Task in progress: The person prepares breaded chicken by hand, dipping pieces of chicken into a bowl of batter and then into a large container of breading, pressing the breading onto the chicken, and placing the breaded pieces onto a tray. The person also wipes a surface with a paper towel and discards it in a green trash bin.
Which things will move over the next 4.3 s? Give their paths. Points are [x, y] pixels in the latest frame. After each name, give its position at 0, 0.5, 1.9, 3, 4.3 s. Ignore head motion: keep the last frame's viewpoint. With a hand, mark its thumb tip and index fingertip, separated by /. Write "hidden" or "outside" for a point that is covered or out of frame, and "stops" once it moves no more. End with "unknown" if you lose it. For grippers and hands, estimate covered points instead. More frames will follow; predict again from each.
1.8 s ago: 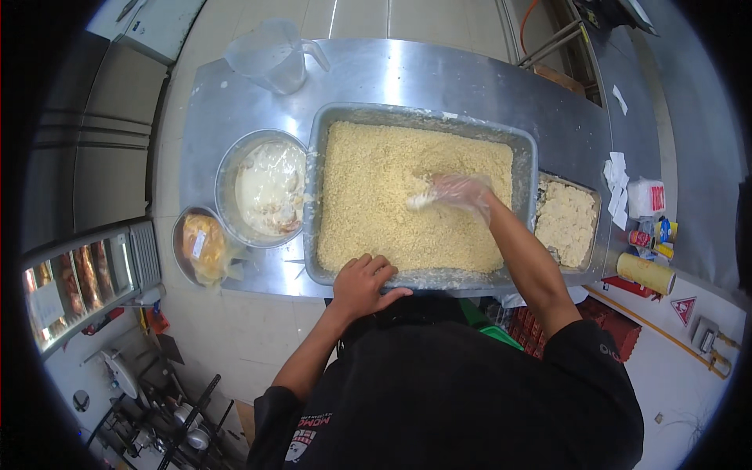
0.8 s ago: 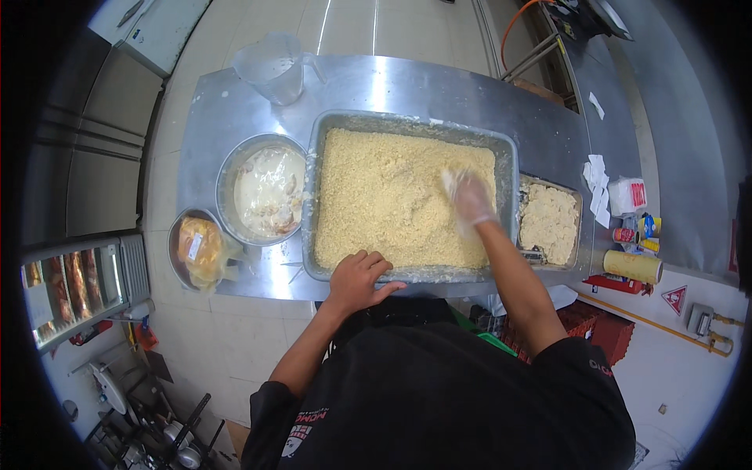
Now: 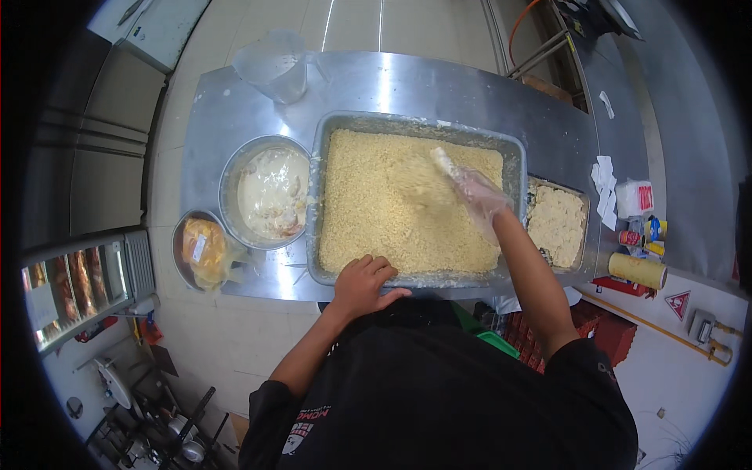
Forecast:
breaded chicken piece: [409, 179] hidden [428, 194] [416, 183] hidden
right hand: [449, 170]/[450, 167] [388, 195]/[410, 159] [460, 199]/[463, 186] [463, 203]/[455, 196] [394, 192]/[416, 161]

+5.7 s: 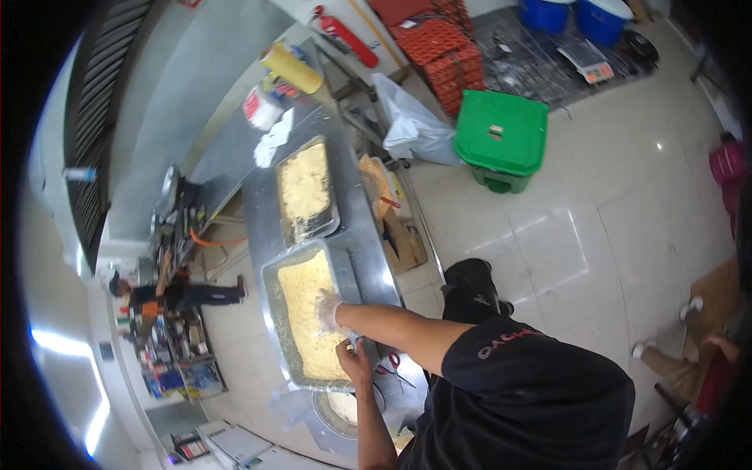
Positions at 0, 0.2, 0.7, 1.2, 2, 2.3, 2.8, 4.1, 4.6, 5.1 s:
breaded chicken piece: hidden hidden hidden hidden [326, 317] [331, 315] [299, 312] [310, 339] hidden hidden
left hand: [361, 342]/[352, 343] [361, 339]/[353, 339] [357, 341]/[358, 346] [357, 342]/[361, 346] [350, 341]/[356, 349] [346, 340]/[353, 349] [347, 341]/[353, 350] [352, 342]/[358, 352] [355, 337]/[359, 347] [349, 335]/[353, 345]
right hand: [331, 329]/[327, 320] [333, 324]/[334, 315] [349, 322]/[348, 315] [330, 311]/[322, 313] [315, 303]/[317, 307] [335, 300]/[324, 312] [291, 307]/[294, 310] [306, 282]/[294, 287] [307, 326]/[297, 315] [326, 304]/[327, 295]

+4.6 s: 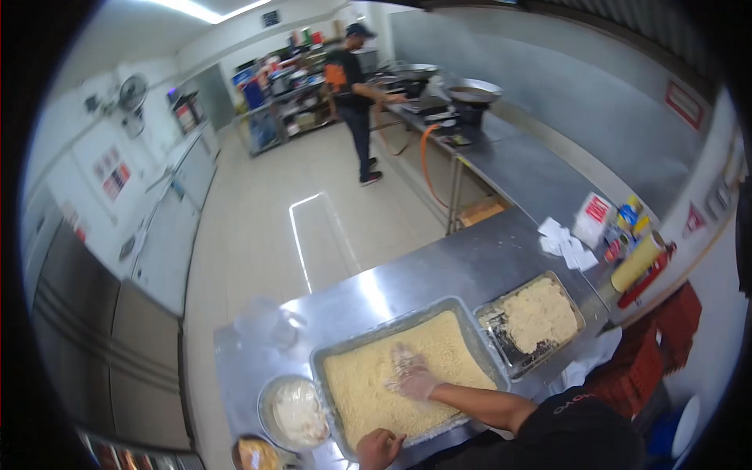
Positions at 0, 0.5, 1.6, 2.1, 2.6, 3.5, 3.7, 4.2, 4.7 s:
breaded chicken piece: hidden hidden [446, 353] [398, 372] [398, 372] [399, 372] [399, 364] [427, 336] [407, 352]
right hand: [395, 364]/[400, 341] [411, 357]/[418, 351] [454, 349]/[450, 339] [445, 350]/[438, 336] [448, 381]/[439, 370] [401, 357]/[407, 351] [402, 364]/[399, 354] [432, 348]/[435, 343] [453, 365]/[450, 351]

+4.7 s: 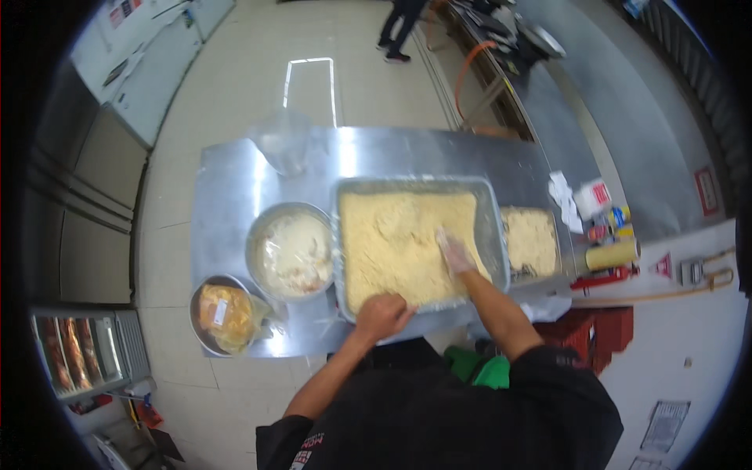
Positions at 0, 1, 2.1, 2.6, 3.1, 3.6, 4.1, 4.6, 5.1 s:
bunch of white paper pieces: [564, 201] [564, 201] [552, 208] [547, 203] [565, 266] [468, 352] [477, 368] hidden hidden
left hand: [413, 310]/[400, 312] [403, 307]/[391, 310] [559, 218]/[559, 211] [547, 206]/[552, 196] [561, 273]/[561, 268] [477, 356]/[466, 350] [492, 363]/[474, 364] [490, 375]/[490, 370] [486, 383]/[489, 382]
right hand: [440, 245]/[440, 231] [384, 224]/[386, 226] [580, 316]/[568, 312] [563, 371]/[551, 369] [488, 456]/[478, 448] [438, 460]/[425, 451] [440, 461]/[430, 452] unknown

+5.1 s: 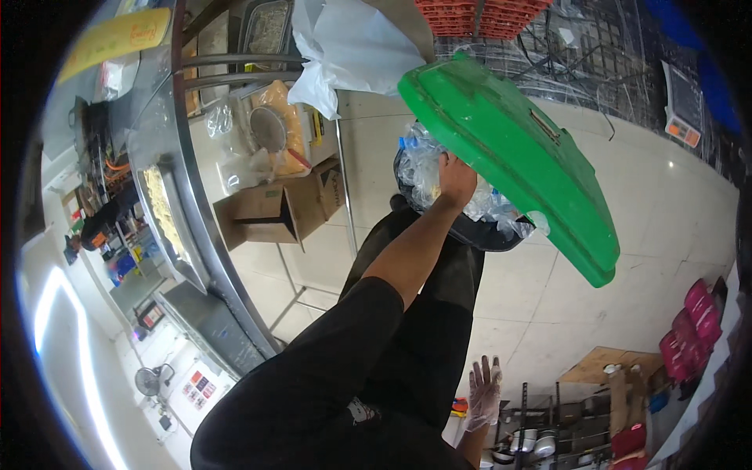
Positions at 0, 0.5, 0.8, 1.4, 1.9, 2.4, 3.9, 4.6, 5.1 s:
breaded chicken piece: hidden hidden hidden hidden [220, 321] [188, 312] [222, 323] [210, 332] [190, 340]
left hand: [477, 166]/[481, 154] [453, 247]/[465, 222] [326, 335]/[322, 321] [377, 373]/[379, 368] [373, 361]/[381, 354] [369, 362]/[376, 354] [365, 371]/[369, 363] [383, 367]/[386, 360] [394, 366]/[393, 360]
right hand: [503, 373]/[498, 358] [514, 366]/[514, 347] [412, 395]/[396, 351] [211, 297]/[218, 290] [211, 324]/[216, 314] [189, 310]/[189, 304] [208, 316]/[205, 305] [199, 333]/[200, 327] [172, 338]/[171, 331]

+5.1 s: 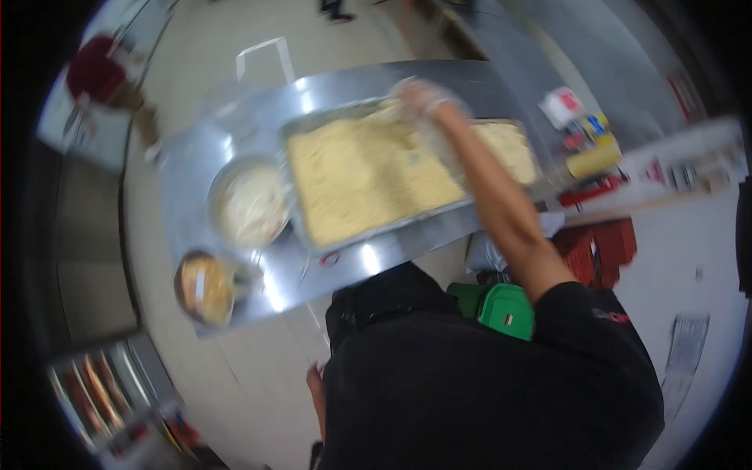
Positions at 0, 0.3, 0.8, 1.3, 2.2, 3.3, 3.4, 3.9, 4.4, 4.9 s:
breaded chicken piece: [389, 114] [418, 145] [513, 164] [498, 186] [498, 186] hidden hidden hidden hidden hidden
left hand: [326, 359]/[324, 353] [319, 349]/[317, 344] [359, 336]/[356, 331] [369, 345]/[364, 344] [363, 340]/[364, 336] [317, 356]/[320, 355] [306, 351]/[309, 349] [307, 350]/[311, 350] [308, 348]/[311, 347] [312, 354]/[315, 352]
right hand: [427, 103]/[431, 102] [449, 131]/[445, 129] [523, 159]/[520, 150] [521, 186]/[518, 180] [517, 161]/[510, 170] [312, 161]/[312, 155] [338, 149]/[342, 140] [348, 168]/[354, 170] [422, 130]/[420, 128] [369, 166]/[373, 154]

